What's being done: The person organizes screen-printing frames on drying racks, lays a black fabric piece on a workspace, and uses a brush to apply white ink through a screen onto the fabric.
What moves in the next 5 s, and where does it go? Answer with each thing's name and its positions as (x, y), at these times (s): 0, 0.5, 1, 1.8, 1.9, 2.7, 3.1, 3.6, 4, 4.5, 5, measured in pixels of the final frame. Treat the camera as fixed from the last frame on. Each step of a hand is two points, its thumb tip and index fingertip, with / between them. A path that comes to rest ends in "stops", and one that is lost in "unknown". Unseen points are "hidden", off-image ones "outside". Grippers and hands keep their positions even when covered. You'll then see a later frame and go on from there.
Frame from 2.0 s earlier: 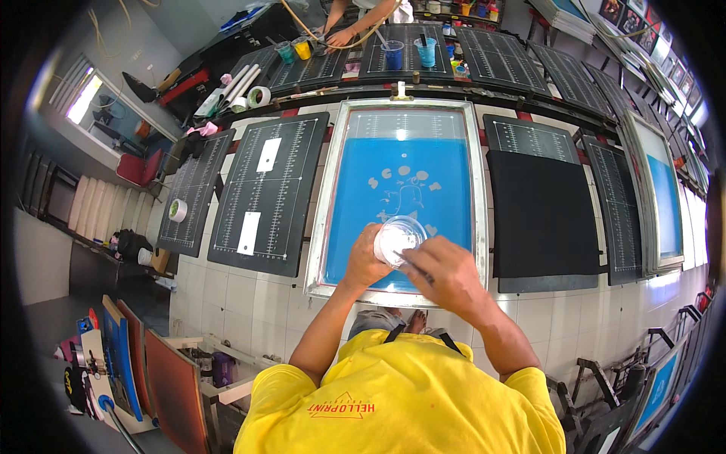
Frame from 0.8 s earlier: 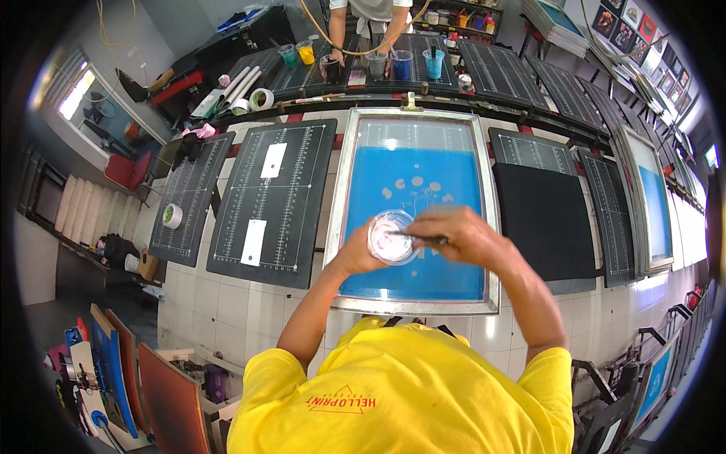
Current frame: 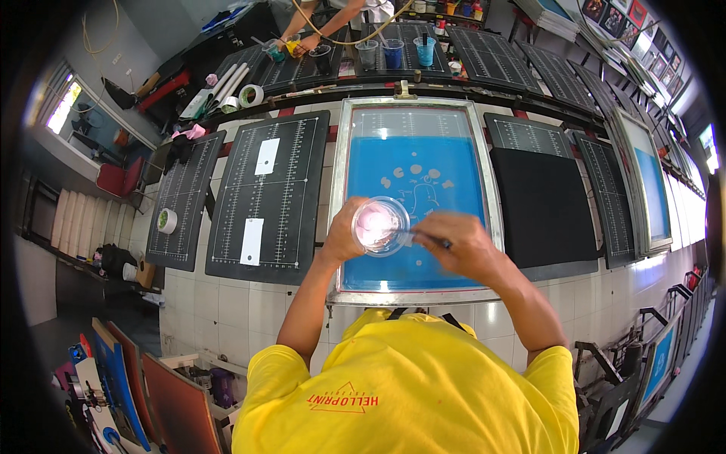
clear plastic cup of white ink: (380, 226) (382, 229) (386, 226) (374, 218) (377, 218) (395, 179) (417, 154) (391, 140) (328, 163) (311, 172) (346, 170)
black-handled metal ink spatula: (417, 236) (411, 244) (401, 246) (407, 224) (410, 224) (441, 200) (465, 172) (472, 175) (432, 179) (384, 178) (405, 163)
left hand: (388, 238)/(377, 204) (386, 240)/(376, 205) (385, 240)/(376, 205) (375, 225)/(364, 195) (375, 224)/(365, 195) (400, 198)/(385, 171) (421, 174)/(405, 154) (401, 157)/(387, 143) (347, 177)/(332, 162) (331, 187)/(317, 173) (355, 187)/(343, 161)
right hand: (415, 241)/(416, 230) (408, 250)/(407, 239) (404, 251)/(399, 240) (418, 220)/(413, 220) (422, 220)/(413, 224) (466, 203)/(452, 207) (490, 187)/(477, 186) (475, 188)/(474, 185) (436, 200)/(437, 187) (391, 202)/(389, 192) (434, 183)/(429, 173)

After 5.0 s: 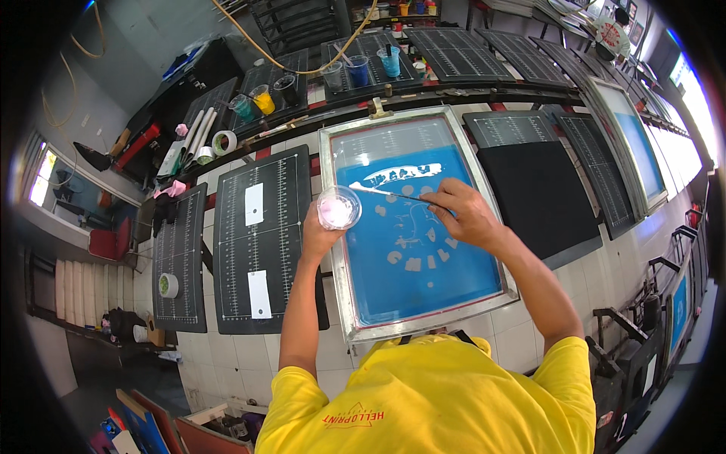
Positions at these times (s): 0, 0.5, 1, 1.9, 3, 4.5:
clear plastic cup of white ink: (338, 209) (361, 213) (366, 198) (409, 153) (286, 220) (352, 225)
black-handled metal ink spatula: (399, 196) (391, 211) (396, 214) (461, 176) (383, 201) (374, 219)
left hand: (351, 224)/(334, 200) (366, 222)/(354, 196) (371, 209)/(355, 182) (423, 171)/(399, 162) (309, 230)/(294, 219) (358, 238)/(346, 209)
right hand: (433, 211)/(426, 201) (407, 214)/(404, 211) (418, 217)/(411, 223) (471, 196)/(471, 191) (393, 230)/(390, 212) (405, 228)/(395, 221)

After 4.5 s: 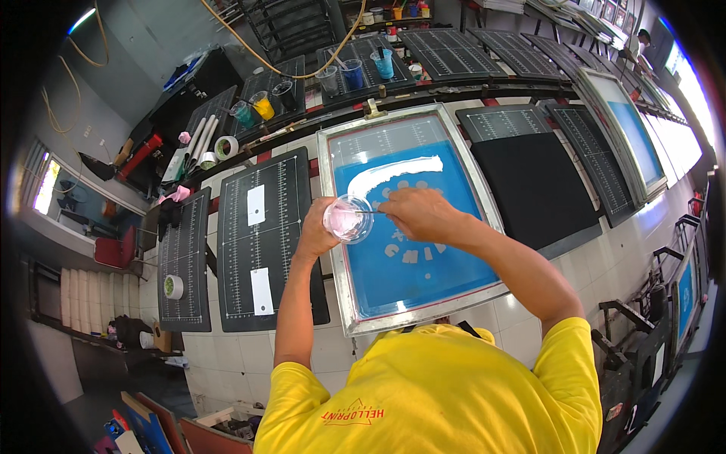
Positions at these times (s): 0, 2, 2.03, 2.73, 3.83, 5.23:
clear plastic cup of white ink: (348, 219) (345, 179) (339, 181) (289, 229) (333, 230) (332, 204)
black-handled metal ink spatula: (368, 211) (450, 188) (449, 189) (377, 205) (370, 225) (377, 219)
left hand: (354, 232)/(342, 204) (366, 191)/(349, 178) (361, 195)/(345, 182) (314, 238)/(299, 228) (344, 243)/(329, 220) (350, 216)/(326, 200)
right hand: (398, 218)/(388, 212) (457, 207)/(457, 196) (455, 208)/(456, 197) (389, 227)/(383, 210) (417, 231)/(407, 224) (405, 231)/(396, 230)

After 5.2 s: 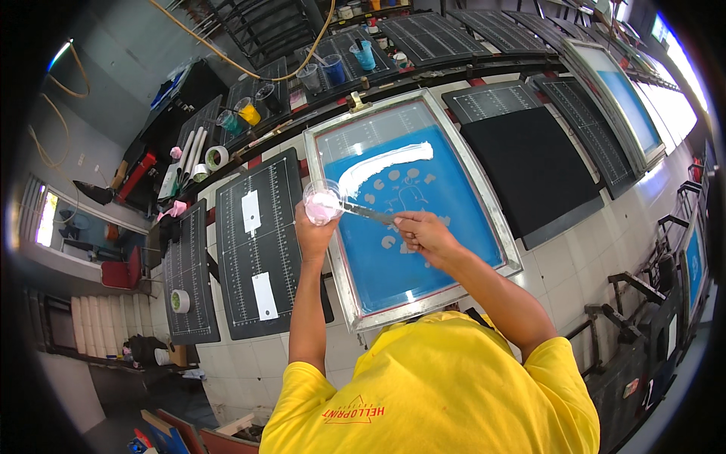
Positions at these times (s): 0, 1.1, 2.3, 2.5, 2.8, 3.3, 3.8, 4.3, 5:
clear plastic cup of white ink: (322, 202) (292, 236) (298, 233) (298, 237) (310, 236) (341, 228) (327, 230) (325, 212) (357, 189)
black-handled metal ink spatula: (366, 212) (368, 199) (382, 191) (369, 200) (374, 200) (353, 221) (349, 241) (362, 234) (444, 155)
left hand: (341, 212)/(315, 199) (314, 242)/(293, 234) (325, 243)/(304, 232) (323, 245)/(302, 233) (328, 243)/(305, 228) (350, 229)/(325, 209) (337, 219)/(307, 207) (340, 218)/(311, 203) (376, 205)/(352, 190)
right hand: (396, 222)/(388, 222) (392, 215)/(380, 198) (397, 213)/(393, 195) (387, 217)/(382, 202) (409, 212)/(403, 202) (383, 231)/(381, 228) (372, 244)/(371, 248) (391, 238)/(380, 248) (460, 176)/(458, 173)

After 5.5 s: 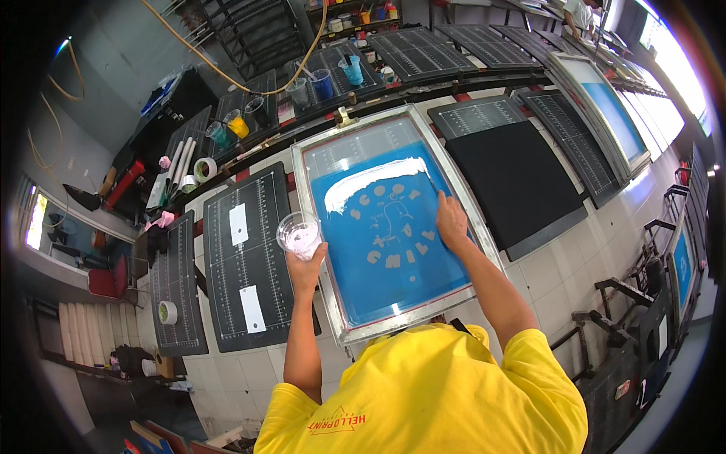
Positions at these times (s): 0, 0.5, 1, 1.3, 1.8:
clear plastic cup of white ink: (299, 235) (284, 252) (288, 257) (302, 256) (324, 254)
black-handled metal ink spatula: (432, 184) (374, 200) (348, 235) (363, 239) (336, 250)
left hand: (325, 244)/(309, 234) (307, 259)/(294, 252) (310, 264)/(287, 254) (316, 260)/(293, 246) (329, 253)/(312, 237)
right hand: (443, 209)/(442, 192) (385, 227)/(380, 207) (373, 258)/(367, 241) (402, 257)/(393, 244) (370, 259)/(359, 253)

